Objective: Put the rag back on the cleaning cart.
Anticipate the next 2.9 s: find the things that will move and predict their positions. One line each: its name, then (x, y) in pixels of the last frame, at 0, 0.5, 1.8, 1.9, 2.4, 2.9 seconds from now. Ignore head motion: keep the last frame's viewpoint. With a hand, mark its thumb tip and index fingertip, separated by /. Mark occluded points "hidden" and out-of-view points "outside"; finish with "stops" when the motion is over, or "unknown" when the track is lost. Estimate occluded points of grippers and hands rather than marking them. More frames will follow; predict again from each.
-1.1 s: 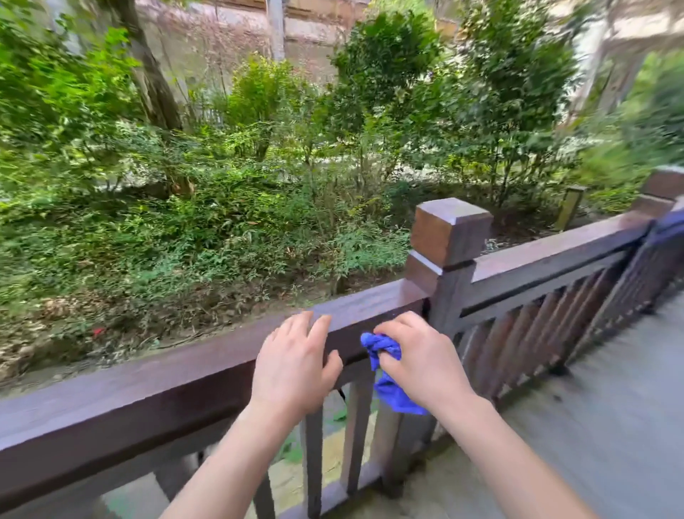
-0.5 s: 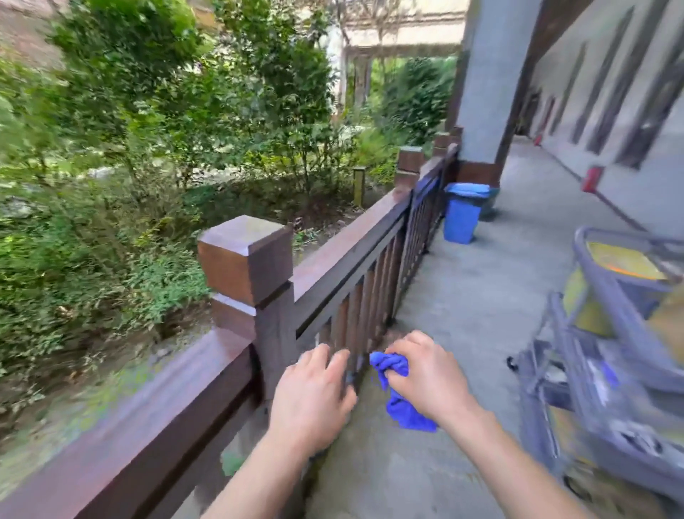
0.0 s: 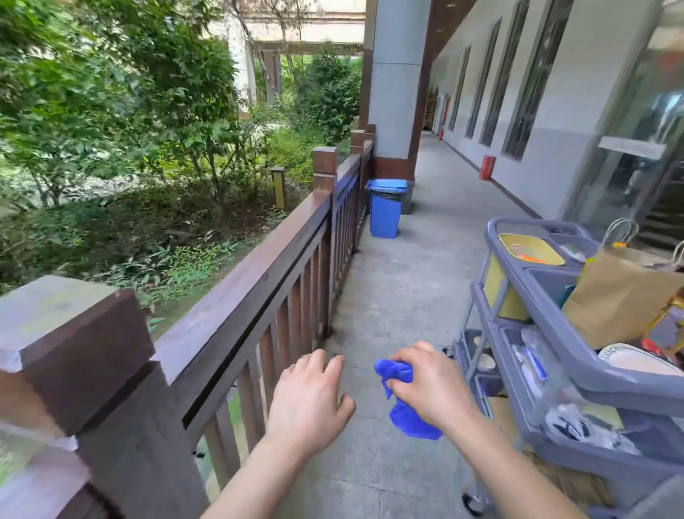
blue rag: (403, 399) (425, 308) (477, 228) (487, 229) (517, 239) (528, 250)
left hand: (346, 391)/(338, 363) (381, 299)/(372, 284) (455, 220)/(456, 215) (465, 221)/(466, 216) (497, 228)/(499, 228) (514, 241)/(518, 247)
right hand: (391, 381)/(390, 368) (418, 297)/(412, 290) (476, 222)/(476, 220) (486, 223)/(487, 221) (520, 235)/(525, 231) (534, 248)/(542, 246)

